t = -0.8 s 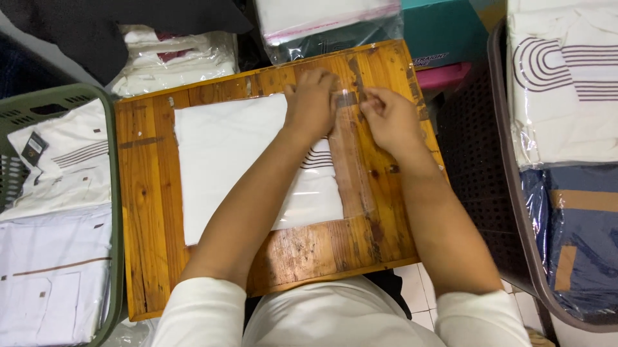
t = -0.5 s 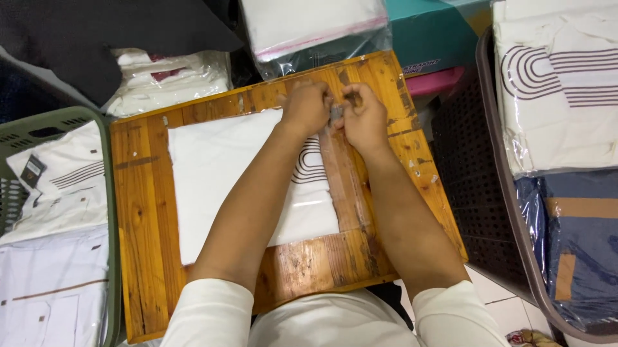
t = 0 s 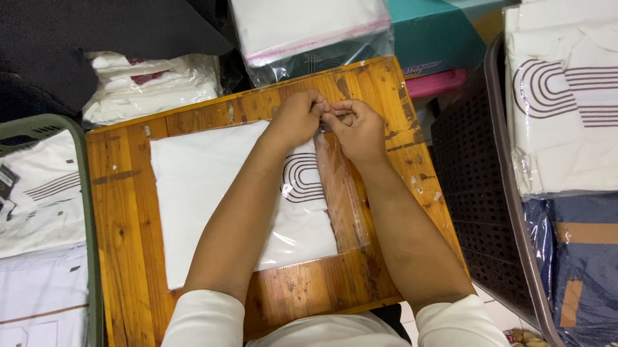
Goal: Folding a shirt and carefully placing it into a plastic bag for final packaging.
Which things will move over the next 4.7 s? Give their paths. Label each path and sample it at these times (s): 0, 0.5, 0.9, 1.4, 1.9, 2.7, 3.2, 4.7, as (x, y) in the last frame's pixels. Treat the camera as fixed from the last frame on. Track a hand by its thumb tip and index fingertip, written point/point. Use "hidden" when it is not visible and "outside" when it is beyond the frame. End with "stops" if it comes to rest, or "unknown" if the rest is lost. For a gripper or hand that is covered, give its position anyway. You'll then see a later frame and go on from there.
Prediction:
thin clear adhesive backing strip: hidden hidden hidden (351, 115) (506, 61) hidden hidden hidden
left hand: (322, 105)/(327, 111) (318, 106)/(328, 108) (323, 113)/(332, 109) (326, 109)/(329, 108) (329, 108)/(332, 115) (325, 159)/(328, 155) (315, 180)/(320, 169) (327, 188)/(326, 182)
right hand: (330, 117)/(335, 108) (326, 111)/(332, 106) (332, 110)/(333, 108) (356, 102)/(352, 104) (515, 88)/(510, 87) (425, 98)/(445, 74) (339, 173)/(340, 174) (354, 192)/(358, 197)

